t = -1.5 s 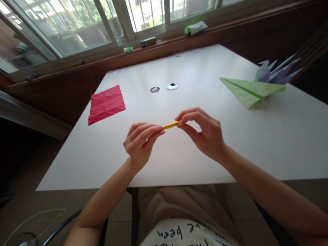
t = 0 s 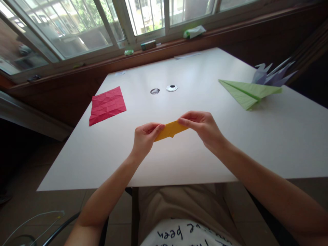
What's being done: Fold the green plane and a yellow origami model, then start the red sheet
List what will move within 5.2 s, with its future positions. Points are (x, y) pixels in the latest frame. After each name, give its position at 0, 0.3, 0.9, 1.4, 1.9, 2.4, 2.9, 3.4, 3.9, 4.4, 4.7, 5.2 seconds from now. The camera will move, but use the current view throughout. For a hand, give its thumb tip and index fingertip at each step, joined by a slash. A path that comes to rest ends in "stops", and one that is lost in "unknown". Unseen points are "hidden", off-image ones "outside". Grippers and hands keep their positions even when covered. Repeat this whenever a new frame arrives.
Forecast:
yellow origami boat: (171, 129) (173, 129) (174, 132) (176, 130) (172, 129) (173, 128) (172, 127) (168, 131) (164, 132) (167, 132) (166, 132) (170, 131)
left hand: (165, 125)/(165, 128) (164, 124)/(165, 131) (169, 126)/(171, 127) (170, 128)/(181, 135) (170, 127)/(181, 130) (170, 126)/(177, 129) (166, 125)/(172, 125) (162, 126)/(168, 125) (162, 122)/(164, 129) (161, 124)/(167, 129) (165, 125)/(168, 131) (167, 127)/(172, 129)
right hand: (179, 119)/(179, 123) (180, 117)/(181, 121) (184, 116)/(182, 111) (176, 120)/(174, 122) (176, 121)/(174, 116) (173, 127)/(173, 119) (174, 125)/(173, 119) (173, 127)/(171, 122) (170, 130)/(167, 125) (170, 129)/(168, 125) (170, 129)/(168, 126) (175, 123)/(178, 124)

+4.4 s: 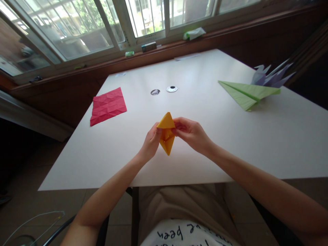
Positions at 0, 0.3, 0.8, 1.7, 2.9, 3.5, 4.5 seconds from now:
left hand: (161, 124)/(168, 130) (165, 125)/(168, 131) (167, 128)/(172, 129) (173, 132)/(174, 129) (169, 128)/(172, 127) (165, 128)/(169, 128) (166, 134)/(169, 127)
right hand: (171, 129)/(168, 125) (171, 129)/(168, 126) (175, 123)/(178, 124) (178, 127)/(175, 127) (175, 126)/(176, 126) (172, 137)/(171, 134) (176, 131)/(172, 127)

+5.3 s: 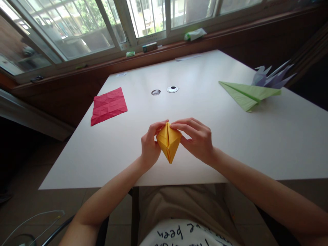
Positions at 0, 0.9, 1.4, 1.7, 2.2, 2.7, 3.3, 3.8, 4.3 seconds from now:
yellow origami boat: (169, 141) (172, 148) (173, 150) (173, 149) (173, 149) (175, 144) (176, 146) (171, 135) (170, 133)
left hand: (167, 134)/(167, 124) (166, 140)/(167, 142) (166, 142)/(155, 146) (164, 142)/(154, 147) (165, 143)/(158, 144) (165, 143)/(163, 147) (166, 143)/(162, 145) (170, 132)/(171, 132) (170, 129)/(172, 130)
right hand: (177, 130)/(170, 130) (180, 140)/(176, 141) (183, 141)/(186, 147) (181, 139)/(186, 144) (176, 137)/(182, 139) (184, 134)/(187, 139) (184, 139)/(188, 141) (176, 130)/(175, 133) (173, 132)/(175, 137)

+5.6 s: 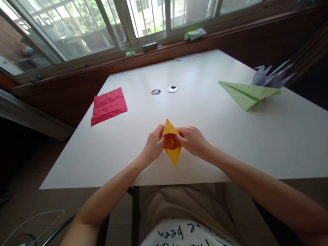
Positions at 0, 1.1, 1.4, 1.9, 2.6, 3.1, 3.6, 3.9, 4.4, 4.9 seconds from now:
yellow origami boat: (172, 141) (161, 146) (165, 147) (174, 125) (180, 131) (180, 135) (180, 135) (169, 128) (170, 124) (169, 128)
left hand: (169, 132)/(169, 132) (160, 131)/(164, 119) (162, 130)/(166, 116) (165, 125)/(168, 129) (181, 161)/(181, 147) (183, 164)/(180, 157) (182, 155)/(183, 152) (176, 137)/(176, 130) (170, 129)/(171, 128) (166, 126)/(166, 122)
right hand: (174, 134)/(177, 142) (167, 132)/(166, 140) (169, 131)/(169, 136) (182, 116)/(181, 119) (185, 116)/(186, 121) (181, 119)/(182, 124) (179, 119)/(181, 125) (178, 117)/(175, 120) (178, 122)/(177, 124) (177, 124)/(178, 126)

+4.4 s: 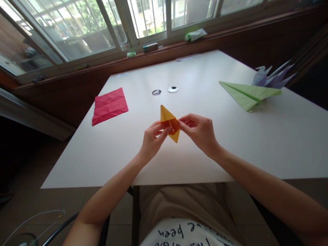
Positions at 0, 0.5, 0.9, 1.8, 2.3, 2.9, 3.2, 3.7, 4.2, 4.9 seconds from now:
yellow origami boat: (170, 124) (170, 128) (172, 129) (172, 130) (169, 130) (170, 135) (169, 132) (171, 134) (166, 129) (176, 125)
left hand: (171, 129)/(172, 127) (167, 126)/(167, 122) (169, 128)/(170, 123) (167, 126)/(171, 127) (166, 128)/(168, 123) (165, 129)/(169, 127) (164, 129)/(169, 124) (170, 128)/(171, 129) (165, 124)/(167, 127) (167, 125)/(167, 122)
right hand: (178, 122)/(178, 124) (178, 124)/(179, 126) (182, 124)/(182, 129) (179, 125)/(176, 126) (177, 125)/(172, 125) (179, 125)/(171, 126) (177, 127)/(172, 126) (177, 128)/(172, 123) (172, 129)/(176, 133) (182, 121)/(183, 124)

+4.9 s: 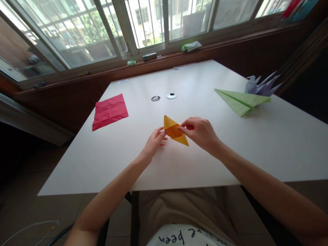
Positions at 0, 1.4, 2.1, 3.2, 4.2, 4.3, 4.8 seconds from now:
yellow origami boat: (175, 131) (222, 100) stops
creased red paper sheet: (110, 111) (108, 111) (155, 145) (171, 158) (171, 142) (171, 143) (169, 136)
left hand: (166, 130)/(166, 127) (129, 119)/(121, 116) (143, 126)/(140, 119) (153, 130)/(150, 117) (144, 121)/(145, 117) (144, 120)/(146, 117) (152, 132)/(156, 124)
right hand: (181, 126)/(182, 130) (191, 115)/(191, 116) (191, 117)/(188, 117) (182, 130)/(177, 119) (185, 125)/(180, 117) (184, 128)/(180, 122) (185, 123)/(181, 118)

